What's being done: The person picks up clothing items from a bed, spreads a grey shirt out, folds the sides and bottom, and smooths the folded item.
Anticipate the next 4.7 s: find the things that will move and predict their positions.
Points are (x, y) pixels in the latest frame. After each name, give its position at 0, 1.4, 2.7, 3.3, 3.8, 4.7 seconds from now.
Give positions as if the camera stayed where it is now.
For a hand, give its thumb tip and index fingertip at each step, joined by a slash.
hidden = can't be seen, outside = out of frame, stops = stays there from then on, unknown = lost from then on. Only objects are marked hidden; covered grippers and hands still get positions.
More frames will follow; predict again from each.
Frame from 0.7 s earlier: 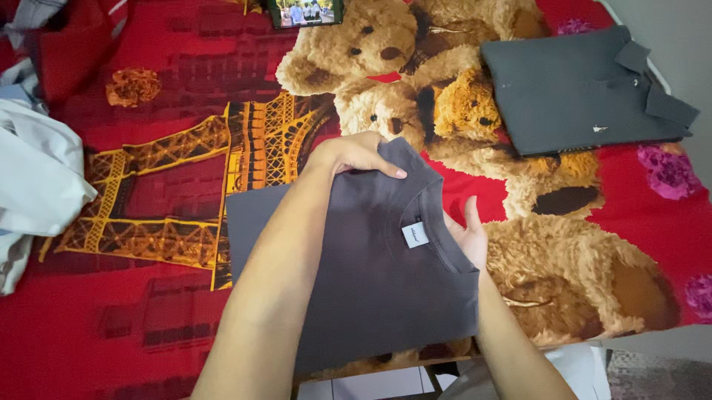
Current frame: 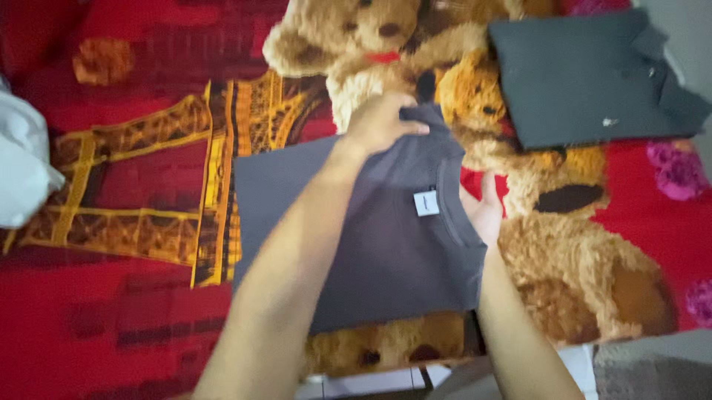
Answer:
grey crew-neck T-shirt: (362, 231) (350, 238) (348, 236) (337, 234) (350, 229) (436, 174)
left hand: (425, 134)/(413, 113) (248, 166)/(244, 156) (431, 297)/(443, 252) (410, 275)/(404, 242) (245, 212)/(229, 207) (379, 131)/(374, 75)
right hand: (493, 168)/(435, 166) (433, 146)/(414, 158) (480, 177)/(423, 195) (423, 201)/(410, 180) (437, 199)/(410, 181) (611, 118)/(537, 101)

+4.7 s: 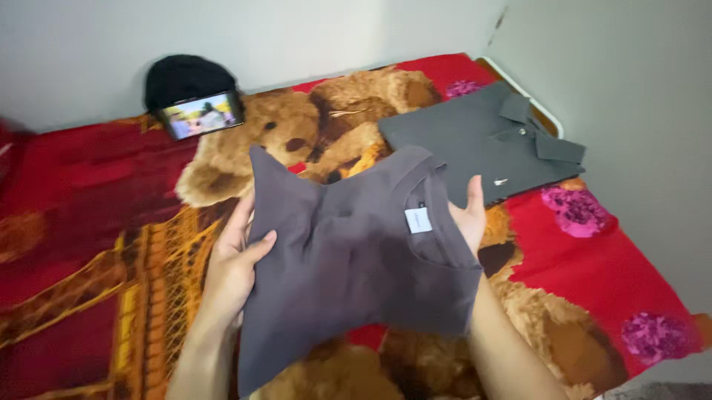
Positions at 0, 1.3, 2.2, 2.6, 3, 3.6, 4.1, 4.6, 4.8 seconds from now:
grey crew-neck T-shirt: (354, 256) (465, 137) (477, 143) (474, 144) (471, 140) (483, 138) stops
left hand: (277, 239)/(264, 189) (413, 159)/(376, 141) (449, 182)/(408, 154) (449, 191)/(408, 162) (446, 201)/(401, 176) (427, 142)/(406, 126) (409, 116)/(377, 104) (516, 115)/(516, 91) (527, 111)/(519, 84)
right hand: (480, 176)/(416, 176) (548, 118)/(545, 119) (566, 146)/(578, 128) (572, 152)/(583, 138) (563, 158)/(592, 132) (413, 198)/(418, 162) (409, 214)/(402, 179) (523, 141)/(551, 118) (526, 143)/(563, 126)

